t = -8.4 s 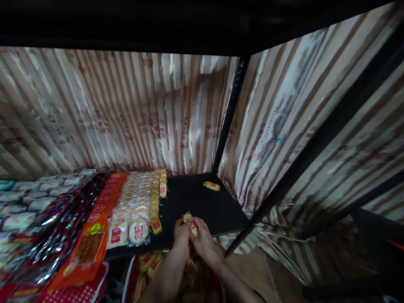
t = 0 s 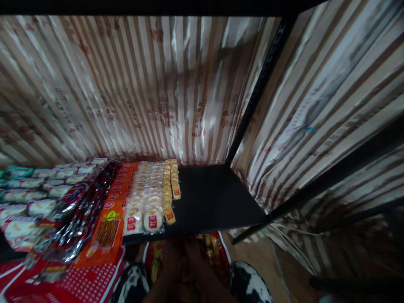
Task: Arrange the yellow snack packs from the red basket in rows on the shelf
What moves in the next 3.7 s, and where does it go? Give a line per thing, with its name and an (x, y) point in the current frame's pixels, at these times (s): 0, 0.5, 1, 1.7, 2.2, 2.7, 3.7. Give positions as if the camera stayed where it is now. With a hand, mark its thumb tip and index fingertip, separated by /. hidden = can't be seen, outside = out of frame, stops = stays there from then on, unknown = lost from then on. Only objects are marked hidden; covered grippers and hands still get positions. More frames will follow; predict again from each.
yellow snack pack with red label: hidden hidden (194, 263) (181, 199) (178, 194) stops

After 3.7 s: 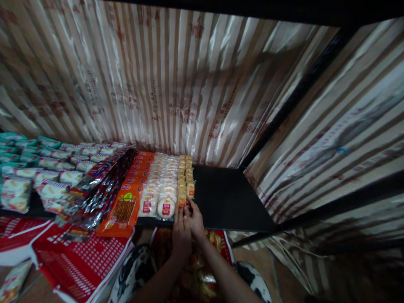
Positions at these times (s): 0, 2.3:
left hand: (184, 218)/(183, 208) (148, 173)/(152, 172)
right hand: (186, 207)/(186, 198) (148, 207)/(147, 193)

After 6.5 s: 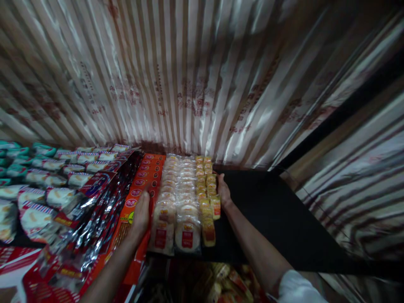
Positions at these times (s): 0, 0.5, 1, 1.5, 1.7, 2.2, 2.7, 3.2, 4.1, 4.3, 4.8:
left hand: (148, 193)/(152, 184) (191, 276)/(203, 257) (199, 277)/(202, 259) (210, 270)/(212, 246) (210, 269)/(213, 247) (214, 270)/(218, 249) (223, 256)/(227, 241) (223, 252)/(226, 237) (222, 249)/(222, 235) (224, 251)/(223, 236) outside/(237, 291)

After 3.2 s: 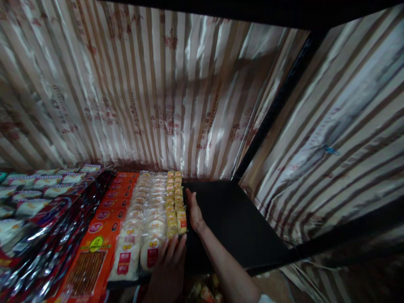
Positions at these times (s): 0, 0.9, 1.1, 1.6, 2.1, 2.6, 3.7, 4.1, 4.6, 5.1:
left hand: (185, 263)/(188, 246) (185, 259)/(185, 245) (186, 261)/(186, 246) outside/(196, 300) outside outside outside outside outside outside
right hand: (194, 192)/(185, 188) (189, 176)/(180, 175) (193, 177)/(184, 176) outside outside outside outside outside outside outside/(209, 300)

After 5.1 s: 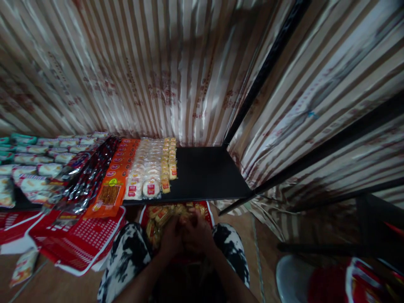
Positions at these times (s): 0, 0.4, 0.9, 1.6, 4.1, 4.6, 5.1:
yellow snack pack with red label: (185, 219) (185, 195) (176, 174) stops
left hand: (182, 227)/(182, 216) (182, 202)/(179, 194) (182, 191)/(178, 183) (180, 187)/(176, 180) (179, 191)/(176, 183) unknown
right hand: (187, 217)/(188, 210) (187, 195)/(186, 194) (179, 175)/(178, 171) (176, 176)/(176, 169) (196, 157)/(190, 155) unknown

